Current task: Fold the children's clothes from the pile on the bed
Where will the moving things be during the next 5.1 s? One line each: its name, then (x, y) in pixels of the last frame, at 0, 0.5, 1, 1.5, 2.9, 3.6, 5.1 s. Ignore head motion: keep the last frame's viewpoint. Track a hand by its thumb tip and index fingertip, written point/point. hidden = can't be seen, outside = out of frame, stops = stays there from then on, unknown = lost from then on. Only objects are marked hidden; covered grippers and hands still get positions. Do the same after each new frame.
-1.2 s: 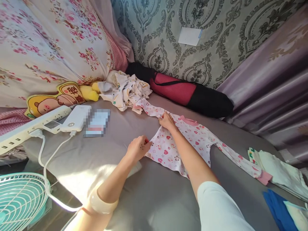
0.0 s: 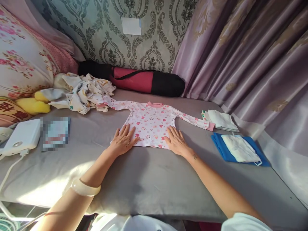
pink patterned long-sleeve child's shirt: (152, 124) (152, 124) (152, 124) (152, 124) (152, 124) (156, 123) (160, 125)
left hand: (137, 139)/(133, 128) (148, 128)/(143, 120) (144, 121)/(141, 115) (144, 114)/(140, 109) (130, 105)/(125, 103) (167, 121)/(167, 119) (169, 89)/(168, 90)
right hand: (166, 138)/(167, 129) (154, 130)/(155, 122) (163, 122)/(164, 117) (160, 115)/(163, 111) (174, 111)/(178, 110) (215, 125)/(215, 126) (177, 120)/(178, 122)

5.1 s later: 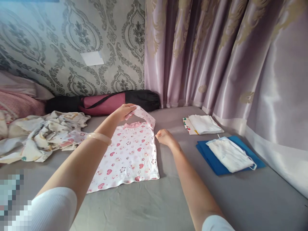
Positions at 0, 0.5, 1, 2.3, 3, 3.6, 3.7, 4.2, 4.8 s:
left hand: (138, 108)/(138, 108) (125, 124)/(119, 125) (117, 128)/(114, 128) (153, 121)/(152, 122) (131, 126)/(130, 123) (123, 133)/(120, 128) (123, 133)/(120, 128) (123, 132)/(117, 128) (127, 133)/(124, 128)
right hand: (155, 137)/(156, 139) (155, 137)/(151, 133) (154, 137)/(151, 134) (155, 137)/(151, 134) (154, 131)/(153, 133) (132, 133)/(138, 126) (136, 132)/(143, 126) (146, 130)/(151, 124) (132, 132)/(134, 128)

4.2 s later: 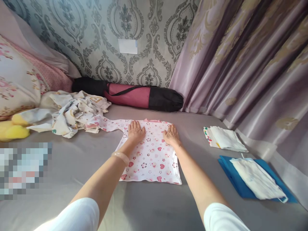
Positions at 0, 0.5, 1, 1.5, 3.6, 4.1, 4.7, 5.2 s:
pink patterned long-sleeve child's shirt: (150, 150) (150, 150) (150, 150) (144, 150) (146, 146) (146, 147) (144, 151) (146, 152)
left hand: (143, 127)/(137, 122) (148, 129)/(143, 123) (142, 127)/(136, 121) (113, 125)/(111, 120) (86, 105)/(84, 100) (86, 101)/(85, 98) (130, 98)/(130, 94) (130, 123)/(134, 117)
right hand: (166, 130)/(171, 126) (153, 130)/(154, 125) (165, 128)/(168, 123) (165, 128)/(168, 123) (123, 125)/(129, 120) (123, 125)/(127, 120) (156, 118)/(147, 119) (165, 118)/(158, 121)

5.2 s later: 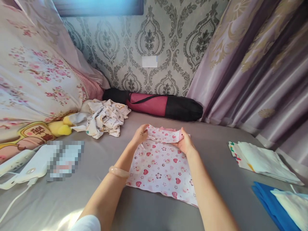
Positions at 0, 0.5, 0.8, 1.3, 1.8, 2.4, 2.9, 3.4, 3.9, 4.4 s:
left hand: (147, 130)/(150, 124) (151, 134)/(150, 130) (152, 134)/(150, 130) (154, 135)/(150, 129) (160, 134)/(159, 127) (160, 135)/(153, 128) (157, 135)/(152, 129) (152, 125)/(152, 123) (157, 134)/(156, 127) (149, 134)/(146, 128)
right hand: (182, 128)/(174, 130) (183, 134)/(182, 131) (184, 136)/(183, 136) (186, 138)/(184, 137) (171, 136)/(169, 129) (167, 140)/(169, 134) (173, 140)/(178, 135) (172, 132)/(175, 127) (168, 137)/(169, 131) (183, 139)/(185, 134)

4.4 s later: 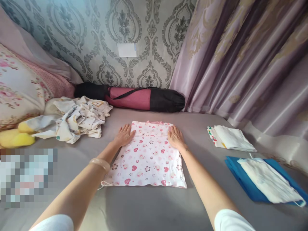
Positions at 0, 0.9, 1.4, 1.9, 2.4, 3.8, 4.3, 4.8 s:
pink patterned long-sleeve child's shirt: (149, 153) (149, 152) (150, 154) (151, 142) (152, 131) (153, 132) (154, 153) (153, 164)
left hand: (135, 129)/(131, 124) (119, 172)/(110, 173) (114, 174)/(116, 165) (119, 146)/(119, 144) (136, 116)/(133, 119) (134, 129)/(129, 131) (127, 145)/(125, 154) (142, 161)/(144, 156)
right hand: (168, 130)/(171, 125) (180, 176)/(179, 167) (186, 189)/(177, 173) (186, 155)/(184, 159) (176, 123)/(174, 125) (174, 130)/(175, 134) (181, 149)/(182, 153) (165, 164)/(159, 155)

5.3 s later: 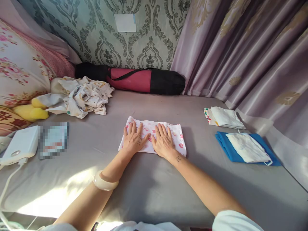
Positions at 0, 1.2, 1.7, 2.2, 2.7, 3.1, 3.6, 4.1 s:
left hand: (149, 134)/(141, 124) (127, 128)/(128, 123) (124, 128)/(128, 124) (122, 127)/(126, 122) (133, 127)/(133, 120) (141, 133)/(138, 125) (142, 132)/(140, 124) (153, 135)/(153, 127)
right hand: (153, 136)/(156, 126) (166, 133)/(169, 124) (159, 130)/(161, 123) (133, 131)/(136, 122) (140, 132)/(143, 123) (160, 134)/(165, 123) (179, 133)/(181, 126) (177, 136)/(180, 141)

